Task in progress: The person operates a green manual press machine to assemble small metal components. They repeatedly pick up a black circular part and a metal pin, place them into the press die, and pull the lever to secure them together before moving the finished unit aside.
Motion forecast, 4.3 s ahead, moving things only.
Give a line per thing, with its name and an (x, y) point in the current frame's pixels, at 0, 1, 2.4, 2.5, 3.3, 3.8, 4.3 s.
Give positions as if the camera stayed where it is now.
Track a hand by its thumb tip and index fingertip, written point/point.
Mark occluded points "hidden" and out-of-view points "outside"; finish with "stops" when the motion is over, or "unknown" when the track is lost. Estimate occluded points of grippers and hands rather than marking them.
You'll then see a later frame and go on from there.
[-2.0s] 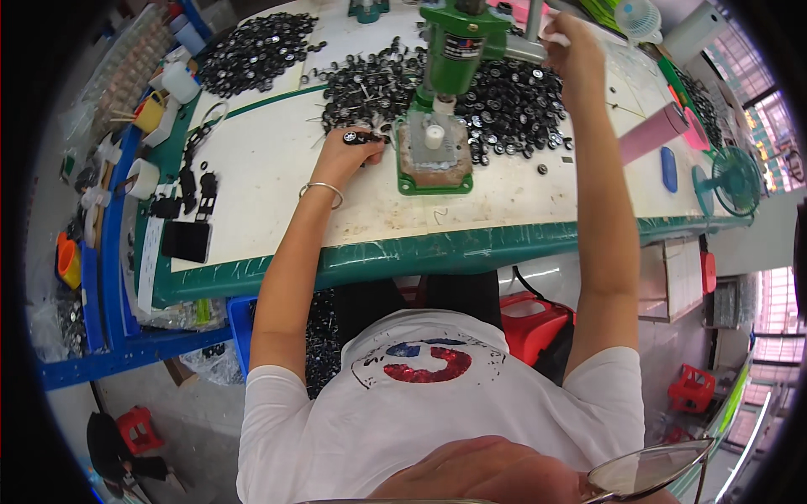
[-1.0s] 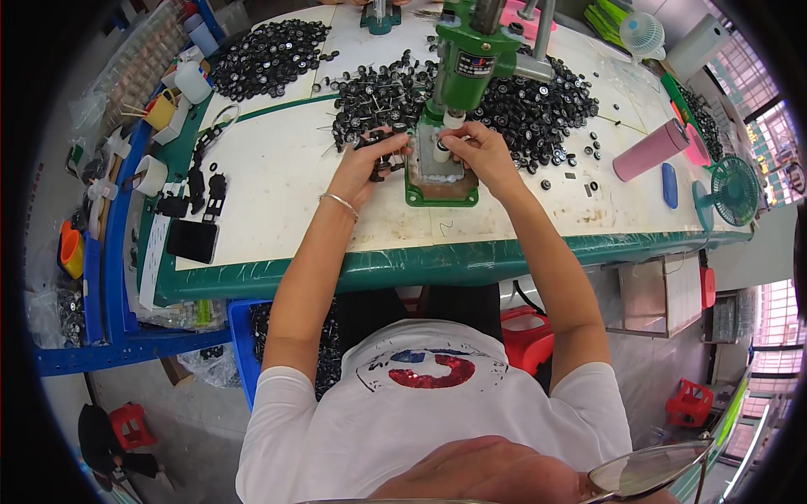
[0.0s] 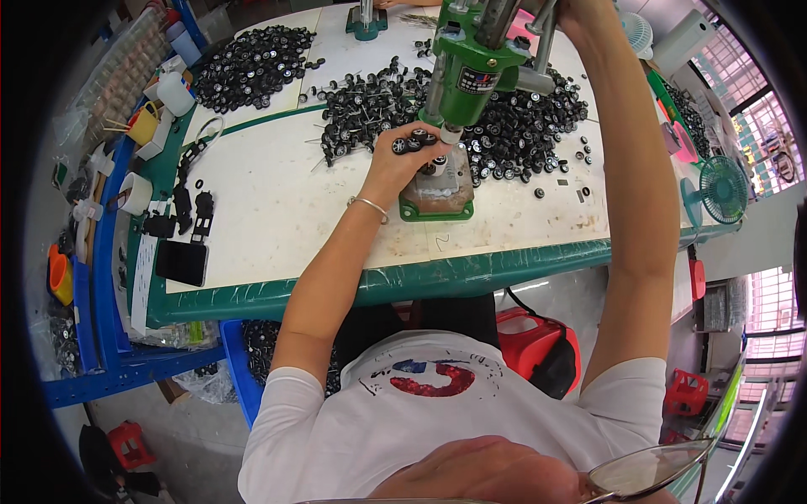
metal press lever with red knob: (549, 31) (554, 47) stops
bunch of black wheels on axles: (415, 141) (412, 146) (237, 349) hidden hidden hidden hidden
bunch of black wheels on axles: hidden hidden hidden hidden (323, 171) (328, 188) (373, 159)
small black wheel: hidden hidden hidden hidden (479, 167) (437, 157) (434, 159)
left hand: (444, 150)/(438, 142) (443, 154)/(437, 142) (248, 357)/(241, 341) (245, 359)/(237, 344) (321, 180)/(324, 163) (323, 198)/(318, 192) (369, 168)/(366, 163)
right hand: outside outside (556, 47)/(537, 45) (540, 84)/(528, 86) (480, 174)/(484, 166) (445, 162)/(442, 151) (439, 169)/(439, 155)

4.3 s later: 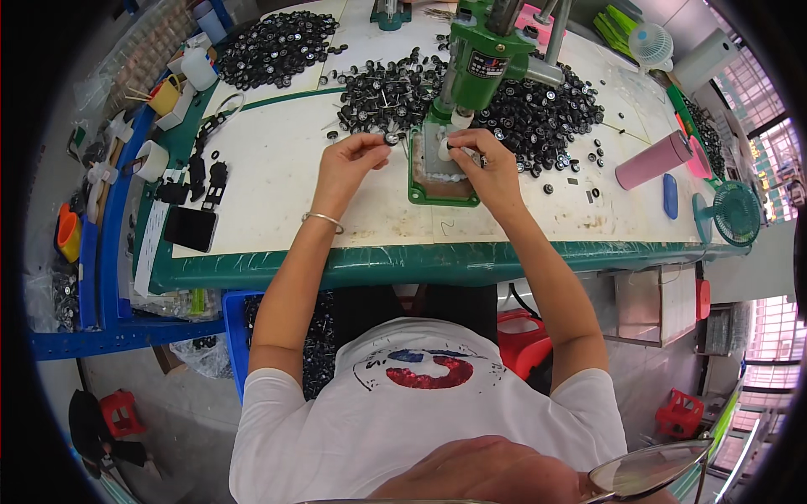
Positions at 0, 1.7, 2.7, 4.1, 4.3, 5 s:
metal press lever with red knob: (559, 28) (602, 39) (561, 30) (561, 30) (549, 23) (580, 37)
bunch of black wheels on axles: (390, 140) (455, 136) (329, 134) (429, 131) (421, 130) (427, 135)
left hand: (385, 148)/(383, 144) (458, 139)/(458, 131) (339, 142)/(327, 140) (457, 135)/(456, 128) stops
right hand: (454, 155)/(455, 142) (655, 14)/(642, 43) (546, 74)/(541, 76) (553, 62)/(542, 53) outside outside/(619, 19)

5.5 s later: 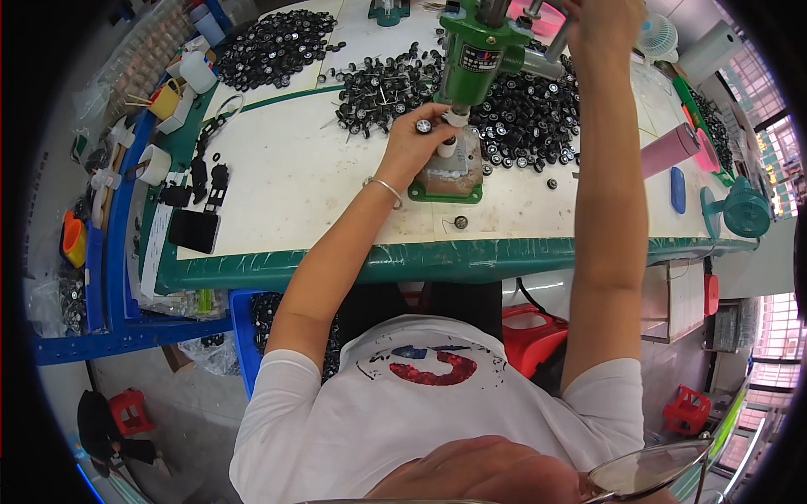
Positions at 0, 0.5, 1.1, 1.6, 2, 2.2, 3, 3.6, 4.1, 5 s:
metal press lever with red knob: (565, 28) (556, 25) (556, 25) (556, 25) (556, 25) (556, 25) (560, 29) (587, 27) (611, 4) (558, 26)
bunch of black wheels on axles: (426, 126) (363, 137) (379, 130) (383, 125) (400, 124) (414, 123) (422, 127) (421, 131) (426, 125) (368, 121)
small black wheel: (460, 222) (460, 222) (462, 219) (462, 151) (448, 138) (452, 141) (452, 141) hidden hidden hidden
left hand: (453, 127)/(451, 115) (393, 143)/(386, 142) (395, 139)/(389, 140) (415, 128)/(413, 123) (434, 131)/(430, 124) (451, 131)/(447, 125) (456, 132)/(455, 125) (456, 136)/(456, 129) (459, 132)/(456, 125) (396, 128)/(386, 121)
right hand: outside (586, 21)/(571, 16) (467, 227)/(462, 217) (467, 161)/(467, 153) (451, 152)/(454, 132) (480, 142)/(488, 112) outside outside/(638, 12) outside/(614, 1) (555, 94)/(548, 98)

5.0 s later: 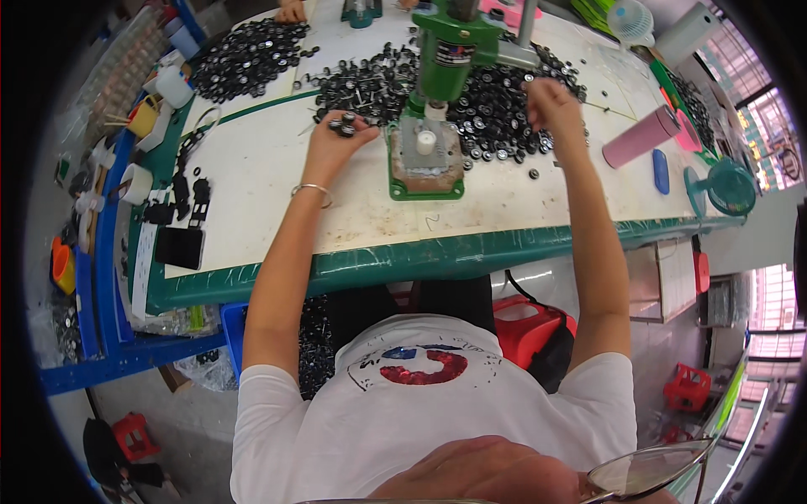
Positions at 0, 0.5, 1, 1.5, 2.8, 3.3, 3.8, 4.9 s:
metal press lever with red knob: (527, 20) (527, 20) (527, 20) (527, 20) (609, 24) (527, 17) stops
bunch of black wheels on axles: (344, 125) (362, 130) (380, 121) (397, 118) (400, 124) (346, 126) (359, 136) (375, 121)
small black wheel: hidden (478, 151) (427, 138) (426, 138) hidden hidden hidden hidden
left hand: (372, 130)/(362, 123) (381, 126)/(375, 121) (415, 127)/(408, 126) (433, 128)/(428, 121) (434, 134)/(432, 125) (372, 119)/(369, 123) (358, 146)/(355, 135) (413, 128)/(404, 124)
right hand: (530, 84)/(523, 89) (480, 153)/(481, 146) (433, 146)/(432, 129) outside (635, 10)/(615, 33) outside (561, 23)/(542, 19) (433, 135)/(428, 127)

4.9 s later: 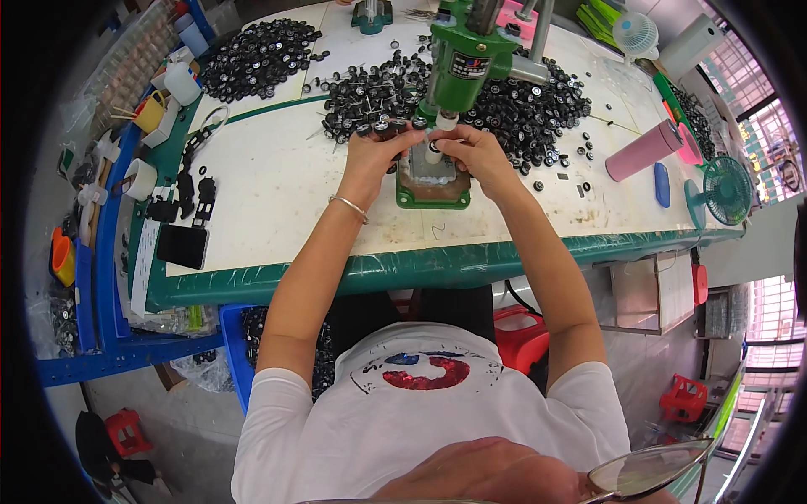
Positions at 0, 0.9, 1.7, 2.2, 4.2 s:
metal press lever with red knob: (542, 28) (542, 30) (581, 28) (537, 26) (544, 18)
bunch of black wheels on axles: (383, 129) (408, 125) (403, 130) (295, 248) hidden
left hand: (422, 136)/(412, 132) (443, 137)/(437, 127) (436, 141)/(430, 128) (315, 274)/(315, 258) (423, 147)/(420, 141)
right hand: (441, 144)/(435, 136) outside outside/(594, 9) outside (481, 120)/(480, 108)

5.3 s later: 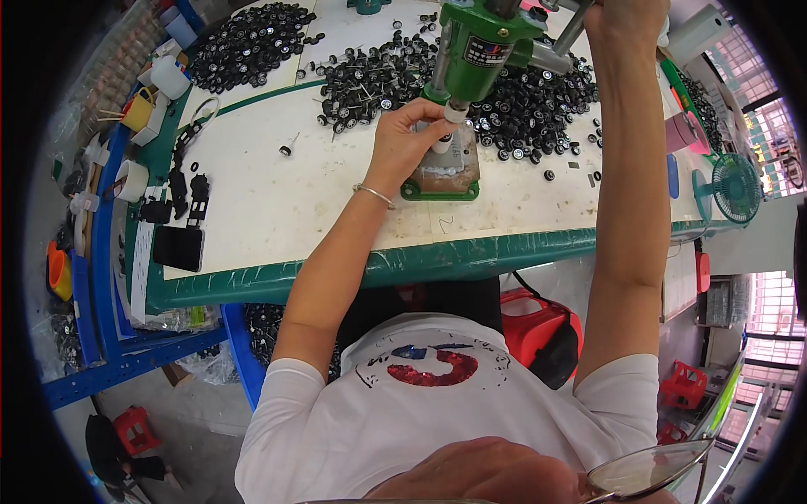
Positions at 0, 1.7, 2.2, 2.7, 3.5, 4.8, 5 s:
metal press lever with red knob: (577, 23) (558, 15) (558, 15) (558, 15) (569, 20) (569, 5) (564, 5)
bunch of black wheels on axles: (444, 126) (312, 161) (323, 171) (374, 135) (415, 122) (338, 101) (312, 100)
black wheel with metal pin: (286, 150) (332, 184) (356, 179) (426, 136) hidden hidden hidden
left hand: (453, 129)/(452, 121) (319, 168)/(323, 164) (346, 176)/(347, 167) (418, 135)/(417, 128) (453, 126)/(453, 118) (354, 98)/(355, 90) (330, 96)/(331, 91)

